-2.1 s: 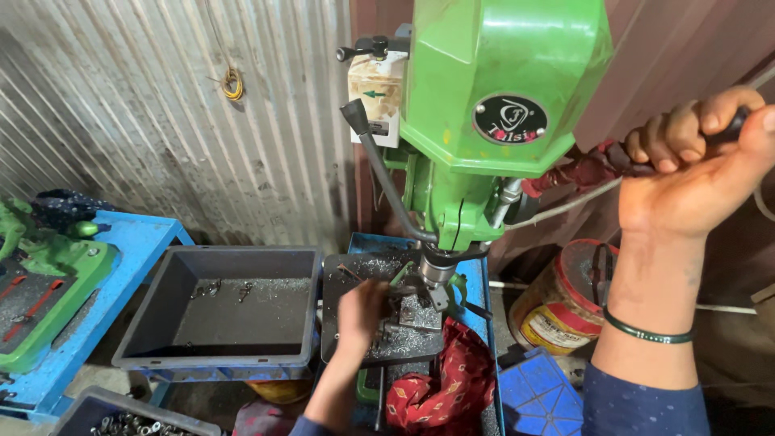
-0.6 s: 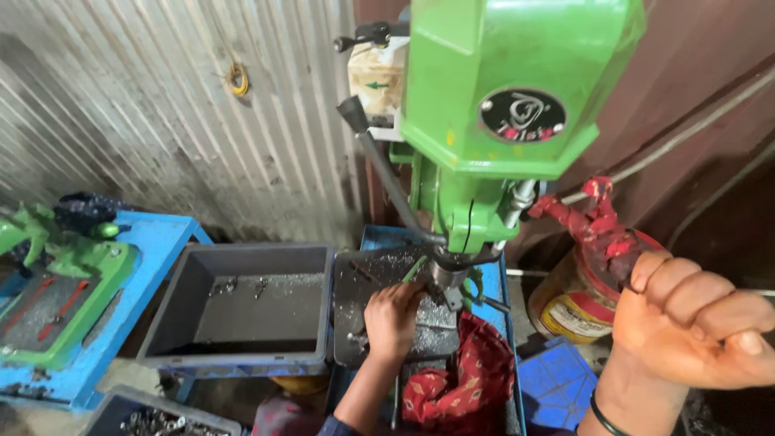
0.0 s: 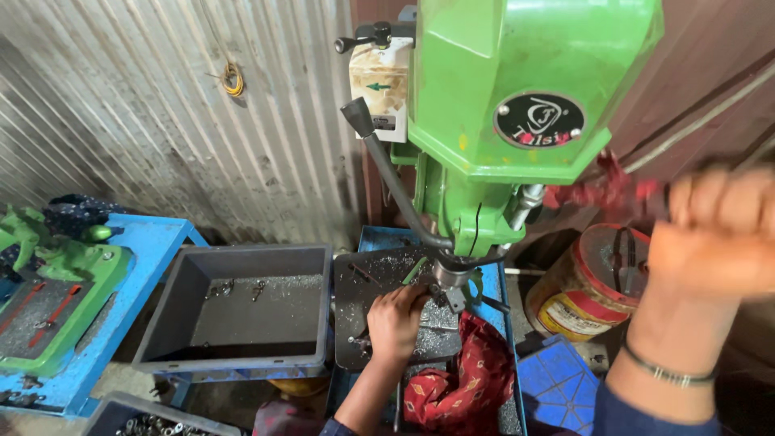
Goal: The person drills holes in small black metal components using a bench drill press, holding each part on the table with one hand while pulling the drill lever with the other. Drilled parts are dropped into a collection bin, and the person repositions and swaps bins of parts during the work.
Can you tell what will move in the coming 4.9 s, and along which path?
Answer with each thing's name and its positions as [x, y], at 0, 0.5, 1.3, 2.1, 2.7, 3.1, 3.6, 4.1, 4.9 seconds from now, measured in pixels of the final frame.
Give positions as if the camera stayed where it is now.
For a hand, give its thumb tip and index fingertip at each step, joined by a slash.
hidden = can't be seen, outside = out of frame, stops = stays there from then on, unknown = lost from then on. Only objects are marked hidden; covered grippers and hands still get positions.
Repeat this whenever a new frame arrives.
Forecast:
drill feed lever wrapped in red cloth: [642, 200] [646, 140] [646, 140] [628, 248] [627, 237] [649, 156] [648, 156] [631, 244] [638, 230]
small black metal part: [435, 293] [289, 323] stops
left hand: [426, 297]/[422, 291] [354, 294]/[358, 276] [430, 301]/[420, 289] [437, 298]/[423, 288] [431, 304]/[422, 285] [415, 289]/[412, 291] [422, 305]/[420, 295] [420, 315]/[423, 283] [416, 303]/[410, 283]
right hand: outside/[748, 226] [766, 80]/[753, 125] outside/[754, 123] outside/[720, 328] outside/[721, 302] outside/[753, 157] outside/[750, 161] outside/[723, 316] outside/[732, 296]

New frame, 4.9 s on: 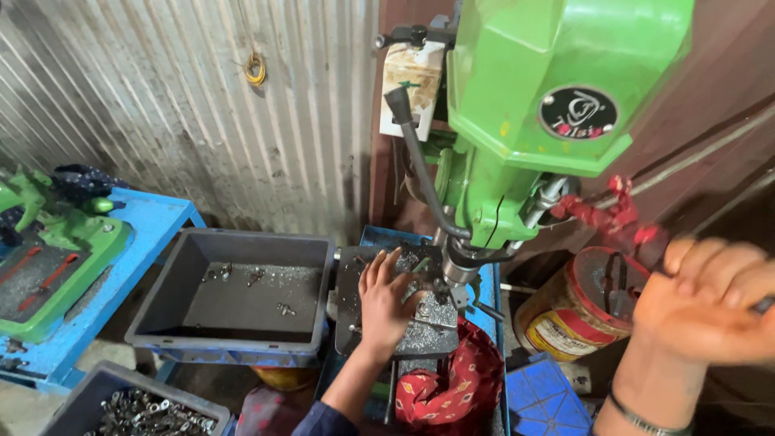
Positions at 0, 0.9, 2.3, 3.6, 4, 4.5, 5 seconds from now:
drill feed lever wrapped in red cloth: [643, 237] [655, 184] [656, 184] [645, 225] [658, 180] [656, 181] [658, 189]
small black metal part: [436, 288] [249, 321] stops
small black metal part: hidden hidden [437, 290] [436, 286] [414, 290] [386, 289] [437, 290]
left hand: [422, 294]/[418, 275] [408, 329]/[402, 315] [434, 300]/[428, 288] [425, 283]/[419, 289] [409, 289]/[403, 291] [381, 282]/[376, 272] [426, 291]/[423, 284]
right hand: outside/[725, 303] outside/[765, 204] outside/[741, 215] outside/[747, 283] outside outside/[764, 197] outside

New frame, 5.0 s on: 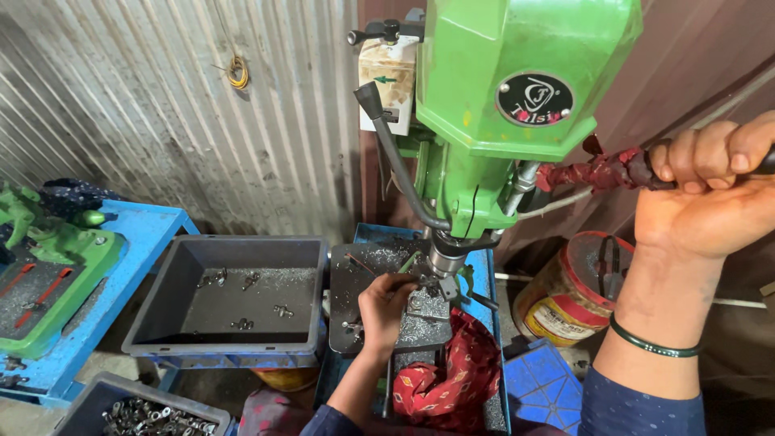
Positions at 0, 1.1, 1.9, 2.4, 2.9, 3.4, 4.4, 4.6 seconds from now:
drill feed lever wrapped in red cloth: [630, 170] [609, 238] [626, 156] [627, 157] [627, 157] [627, 158] [616, 223] [612, 242]
small black metal part: [425, 282] [426, 278] [354, 261] hidden hidden hidden hidden hidden
small black metal part: hidden hidden hidden [377, 309] [422, 278] stops
left hand: [414, 285]/[411, 277] [412, 290]/[417, 270] [369, 268]/[366, 263] [379, 315]/[372, 303] [423, 283]/[416, 268] [434, 288]/[424, 277] [431, 285]/[419, 275] [433, 283]/[418, 273]
right hand: outside/[744, 180] [731, 304]/[681, 313] [741, 118]/[726, 168] [737, 127]/[726, 174] [763, 119]/[737, 160] [753, 128]/[727, 169] [738, 293]/[693, 296] [699, 318]/[680, 319]

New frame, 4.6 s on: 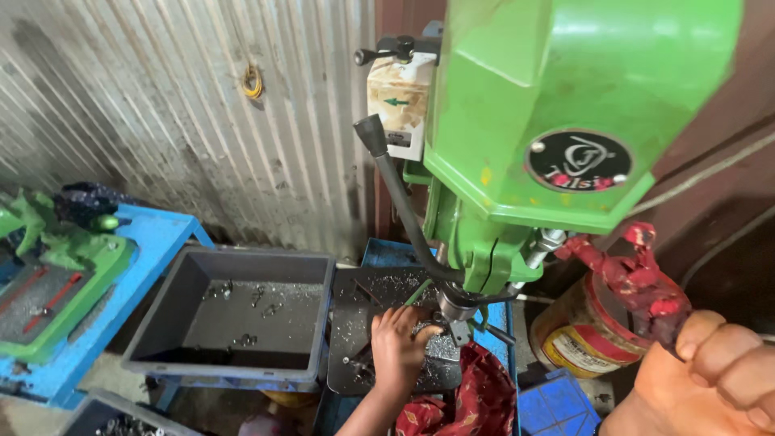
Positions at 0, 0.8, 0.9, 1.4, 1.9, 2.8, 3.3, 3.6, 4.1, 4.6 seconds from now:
drill feed lever wrapped in red cloth: [656, 303] [669, 272] [672, 251] [680, 186] [680, 196] [652, 292] [660, 253] [664, 230] [672, 191] [673, 190]
small black metal part: [436, 320] [434, 324] [433, 324] [430, 326] [438, 327] [436, 325] [428, 324] [312, 308] hidden hidden
small black metal part: hidden hidden hidden hidden hidden hidden hidden hidden [376, 350] [426, 339]
left hand: [442, 327]/[426, 313] [421, 323]/[420, 315] [423, 319]/[420, 315] [420, 334]/[414, 322] [419, 336]/[425, 307] [424, 346]/[424, 305] [416, 325]/[417, 316] [327, 318]/[325, 301] [397, 367]/[381, 354] [432, 343]/[428, 320]
right hand: [772, 415]/[744, 410] outside outside outside outside outside/[737, 391] unknown

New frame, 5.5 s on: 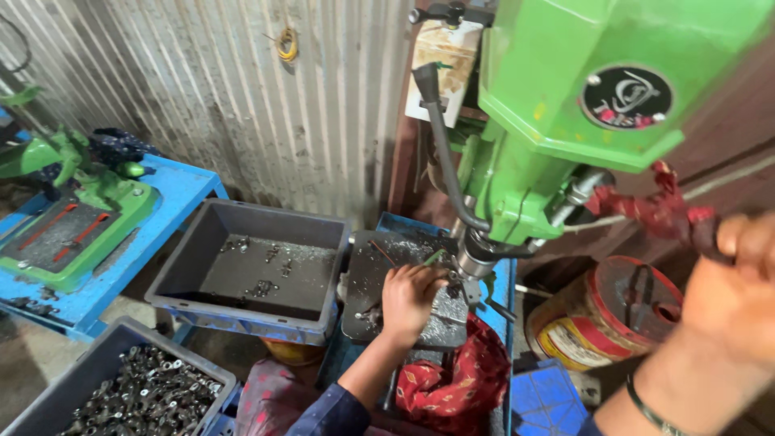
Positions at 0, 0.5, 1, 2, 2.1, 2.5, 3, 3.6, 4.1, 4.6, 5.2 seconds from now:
drill feed lever wrapped in red cloth: [684, 223] [667, 259] [677, 237] [703, 178] [704, 180] [703, 180] [667, 257] [695, 209] [694, 188] [692, 168] [702, 166]
small black metal part: [451, 282] [450, 280] [449, 280] [448, 278] [432, 279] [450, 286] [451, 283] [442, 279] hidden hidden hidden
small black metal part: hidden hidden hidden hidden hidden hidden hidden hidden hidden [395, 295] [451, 282]
left hand: [448, 283]/[443, 274] [445, 279]/[443, 273] [438, 276]/[435, 274] [433, 269]/[432, 279] [426, 276]/[425, 272] [441, 291]/[438, 279] [443, 308]/[441, 261] [425, 282]/[425, 265] [349, 285]/[338, 267] [400, 306]/[389, 285] [448, 292]/[444, 277]
right hand: outside/[769, 279] [727, 332]/[706, 343] unknown

